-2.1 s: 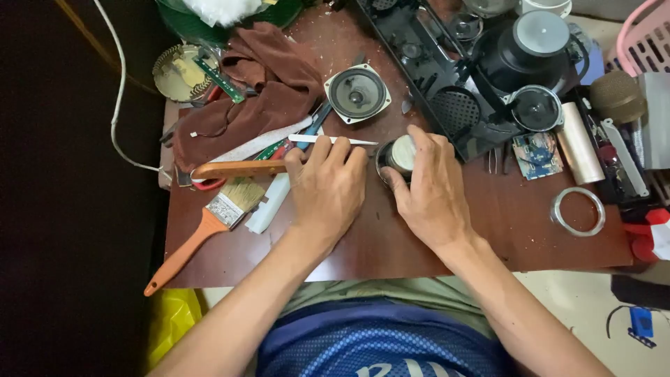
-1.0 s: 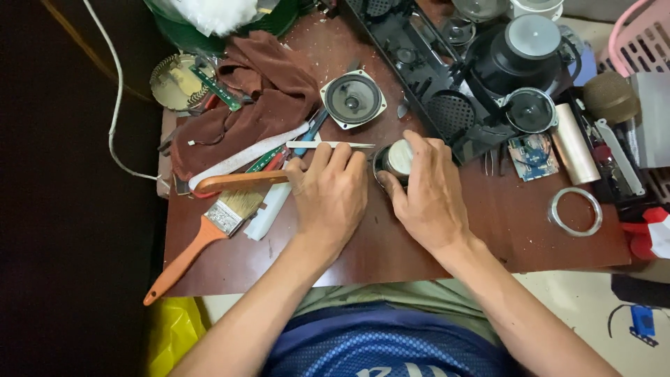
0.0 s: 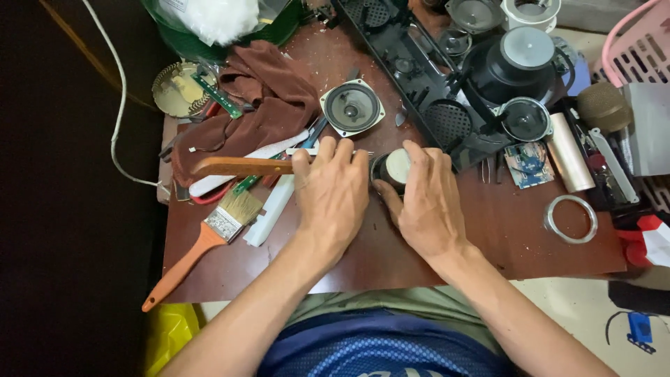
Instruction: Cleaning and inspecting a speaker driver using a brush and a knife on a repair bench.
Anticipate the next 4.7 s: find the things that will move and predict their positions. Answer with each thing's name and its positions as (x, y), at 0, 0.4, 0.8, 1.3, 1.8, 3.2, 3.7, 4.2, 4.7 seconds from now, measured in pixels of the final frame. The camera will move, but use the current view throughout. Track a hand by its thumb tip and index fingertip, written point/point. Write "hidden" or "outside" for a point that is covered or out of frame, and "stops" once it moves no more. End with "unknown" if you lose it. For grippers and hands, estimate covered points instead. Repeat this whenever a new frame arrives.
wooden-handled knife: (278, 167) (277, 170) (277, 178) (276, 176) (279, 178) (272, 163) (269, 186) (273, 177) (278, 176)
right hand: (376, 182)/(406, 143) (376, 183)/(406, 143) (376, 182)/(407, 143) (376, 182)/(407, 144) (376, 182)/(407, 143) (381, 181)/(406, 141) (387, 180)/(409, 137) (381, 182)/(415, 150) (391, 189)/(401, 156)

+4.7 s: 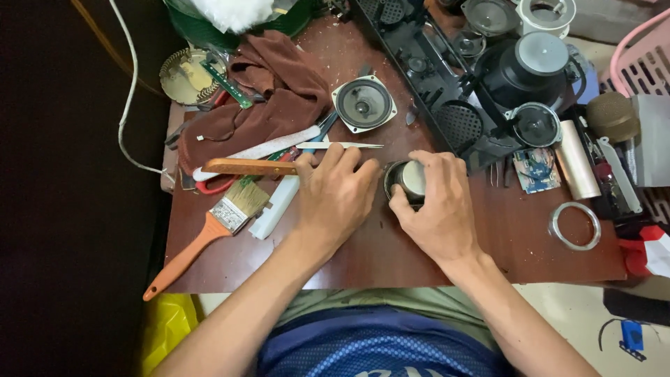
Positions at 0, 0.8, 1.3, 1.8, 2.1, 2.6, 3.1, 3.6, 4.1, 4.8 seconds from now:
wooden-handled knife: (287, 169) (293, 158) (296, 167) (297, 165) (295, 167) (294, 166) (295, 173) (293, 161) (295, 155) (287, 156)
left hand: (373, 167)/(368, 176) (378, 171)/(377, 177) (376, 173)/(378, 177) (375, 174)/(379, 174) (372, 177)/(378, 178) (372, 174)/(379, 179) (370, 179)/(379, 176) (369, 166)/(373, 170) (388, 158)/(379, 175) (361, 174)/(366, 171)
right hand: (399, 188)/(412, 155) (399, 189)/(414, 159) (400, 189)/(414, 159) (398, 188)/(411, 160) (399, 189)/(413, 160) (398, 188)/(412, 159) (398, 188)/(412, 159) (398, 188)/(412, 157) (401, 191)/(412, 157) (383, 194)/(415, 152)

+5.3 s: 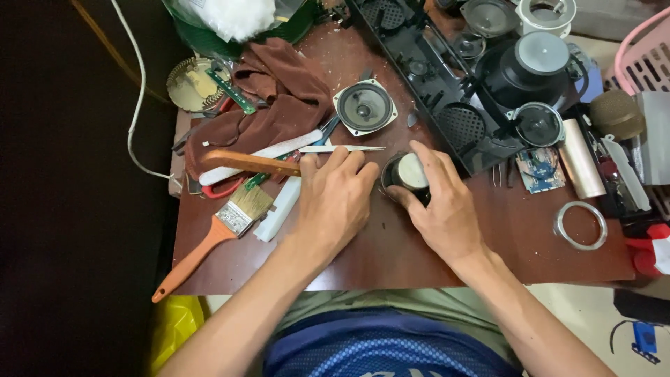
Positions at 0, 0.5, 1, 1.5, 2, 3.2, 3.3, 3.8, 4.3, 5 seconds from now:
wooden-handled knife: (288, 169) (289, 161) (290, 176) (288, 172) (285, 175) (268, 152) (266, 151) (320, 212) (331, 216) (323, 198)
left hand: (361, 179)/(370, 184) (361, 179)/(369, 185) (365, 203)/(368, 200) (364, 188)/(364, 186) (363, 172)/(368, 175) (356, 171)/(357, 161) (351, 173)/(349, 158) (373, 183)/(379, 180) (376, 184)/(380, 189) (374, 184)/(375, 186)
right hand: (387, 189)/(413, 143) (388, 189)/(411, 143) (388, 184)/(412, 142) (392, 184)/(412, 142) (392, 183)/(413, 140) (389, 185)/(414, 152) (386, 189)/(418, 141) (399, 186)/(417, 139) stops

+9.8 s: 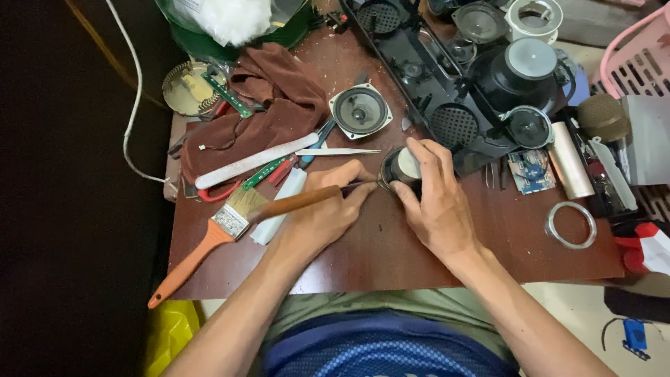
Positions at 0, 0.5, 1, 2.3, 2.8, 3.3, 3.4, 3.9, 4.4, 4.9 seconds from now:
wooden-handled knife: (320, 195) (324, 196) (331, 214) (326, 199) (332, 198) (344, 211) (346, 211) (351, 218) (351, 218) (343, 204)

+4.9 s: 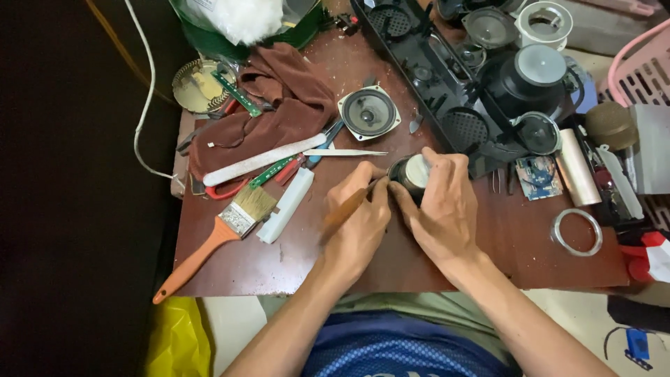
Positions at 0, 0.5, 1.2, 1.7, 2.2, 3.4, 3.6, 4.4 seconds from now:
wooden-handled knife: (351, 205) (343, 165) (345, 176) (343, 168) (358, 184) (351, 192) (353, 179) (360, 214)
left hand: (378, 179)/(382, 184) (380, 170)/(377, 170) (378, 174)/(381, 172) (381, 174)/(380, 172) (385, 172)/(388, 174) (387, 175)/(385, 178) (388, 172)/(387, 172) (383, 181)/(384, 184)

